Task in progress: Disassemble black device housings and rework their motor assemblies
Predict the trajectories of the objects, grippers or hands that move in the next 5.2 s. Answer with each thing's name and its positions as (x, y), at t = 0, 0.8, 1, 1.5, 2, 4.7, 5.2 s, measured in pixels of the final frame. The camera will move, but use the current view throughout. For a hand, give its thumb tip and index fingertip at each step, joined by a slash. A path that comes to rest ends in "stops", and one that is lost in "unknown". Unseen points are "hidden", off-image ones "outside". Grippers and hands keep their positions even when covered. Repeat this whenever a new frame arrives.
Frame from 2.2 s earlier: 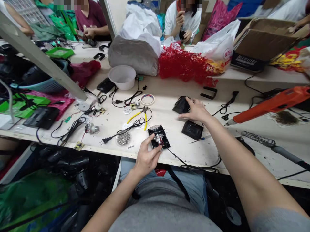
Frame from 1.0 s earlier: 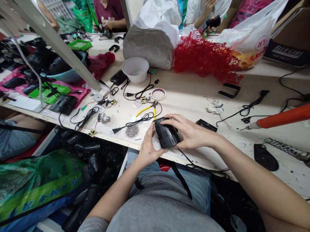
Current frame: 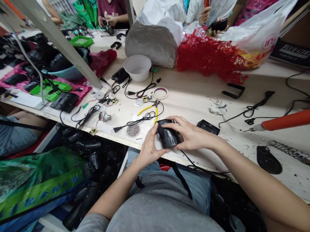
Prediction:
black device housing with power cord: (167, 136) (168, 135) (169, 136) (171, 131) (180, 135) (32, 123) (119, 143)
black housing cover: (169, 133) (169, 133) (170, 134) (172, 129) (181, 133) hidden hidden
left hand: (170, 150)/(156, 123) (171, 139)/(154, 115) (176, 134)/(160, 111) (174, 131)/(158, 114) (182, 142)/(176, 128) (0, 111)/(27, 104) (114, 145)/(116, 131)
right hand: (176, 145)/(161, 128) (174, 148)/(163, 128) (175, 148)/(164, 128) (177, 137)/(176, 134) (180, 146)/(187, 128) (201, 111)/(198, 112) (161, 124)/(159, 125)

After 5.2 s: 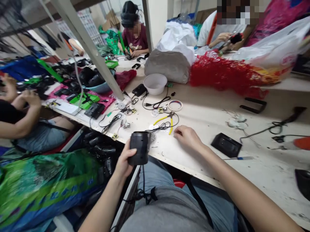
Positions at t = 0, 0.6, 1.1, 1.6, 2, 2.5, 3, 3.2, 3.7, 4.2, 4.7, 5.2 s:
black device housing with power cord: (139, 148) (140, 153) (137, 166) (135, 173) (134, 173) (135, 169) (136, 170) (132, 166) (117, 156) (112, 161) (114, 167) (113, 170)
left hand: (136, 149)/(137, 136) (140, 157)/(134, 138) (139, 168)/(132, 152) (136, 174)/(129, 160) (135, 175)/(130, 160) (139, 175)/(130, 159) (134, 168)/(133, 157) (125, 157)/(131, 153) (112, 152)/(117, 150) (108, 156)/(112, 156) (105, 166)/(114, 161) (107, 170)/(111, 160)
right hand: (177, 134)/(175, 135) (174, 136)/(173, 138) (154, 154)/(153, 155) (144, 164)/(145, 159) (144, 164)/(144, 160) (143, 164)/(145, 159) (140, 163)/(147, 159) (138, 157)/(140, 152) (139, 119)/(138, 121) (141, 119)/(142, 120) (142, 120)/(143, 121) (131, 167)/(133, 173)

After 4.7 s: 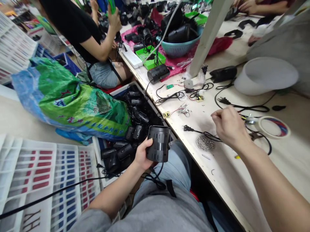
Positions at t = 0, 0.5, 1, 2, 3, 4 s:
black device housing with power cord: (158, 144) (159, 148) (158, 147) (163, 138) (165, 145) (175, 149)
left hand: (154, 139)/(158, 137) (156, 146)/(157, 135) (156, 145)/(155, 139) (158, 131)/(163, 132) (164, 139)/(163, 136) (175, 143)/(170, 144)
right hand: (214, 116)/(213, 117) (179, 159)/(178, 166) (172, 156)/(172, 163) (211, 110)/(208, 110) (210, 112)/(208, 108) (175, 159)/(166, 166)

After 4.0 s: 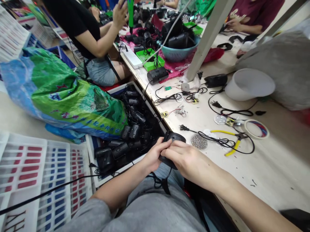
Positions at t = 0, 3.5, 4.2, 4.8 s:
black device housing with power cord: (172, 146) hidden (170, 81) (170, 81)
right hand: (172, 154)/(164, 161) outside unknown

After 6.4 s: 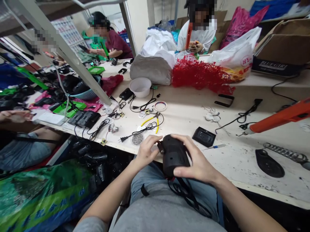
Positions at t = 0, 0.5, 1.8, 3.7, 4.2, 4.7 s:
black device housing with power cord: (174, 156) (170, 157) (173, 144) (172, 142) stops
orange electric screwdriver: (281, 117) (281, 117) (300, 106) hidden (200, 146) (207, 117)
left hand: (162, 150)/(164, 141) (173, 153)/(169, 133) (174, 155)/(177, 136) (175, 146)/(170, 135) stops
right hand: (169, 169)/(171, 135) (166, 169)/(170, 140) (251, 110)/(281, 102) unknown

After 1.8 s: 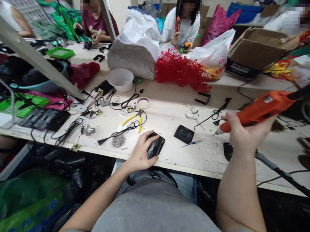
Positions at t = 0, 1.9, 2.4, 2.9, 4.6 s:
orange electric screwdriver: (257, 111) hidden (172, 149) (176, 123) hidden
left hand: (155, 156)/(159, 137) (156, 147)/(152, 135) stops

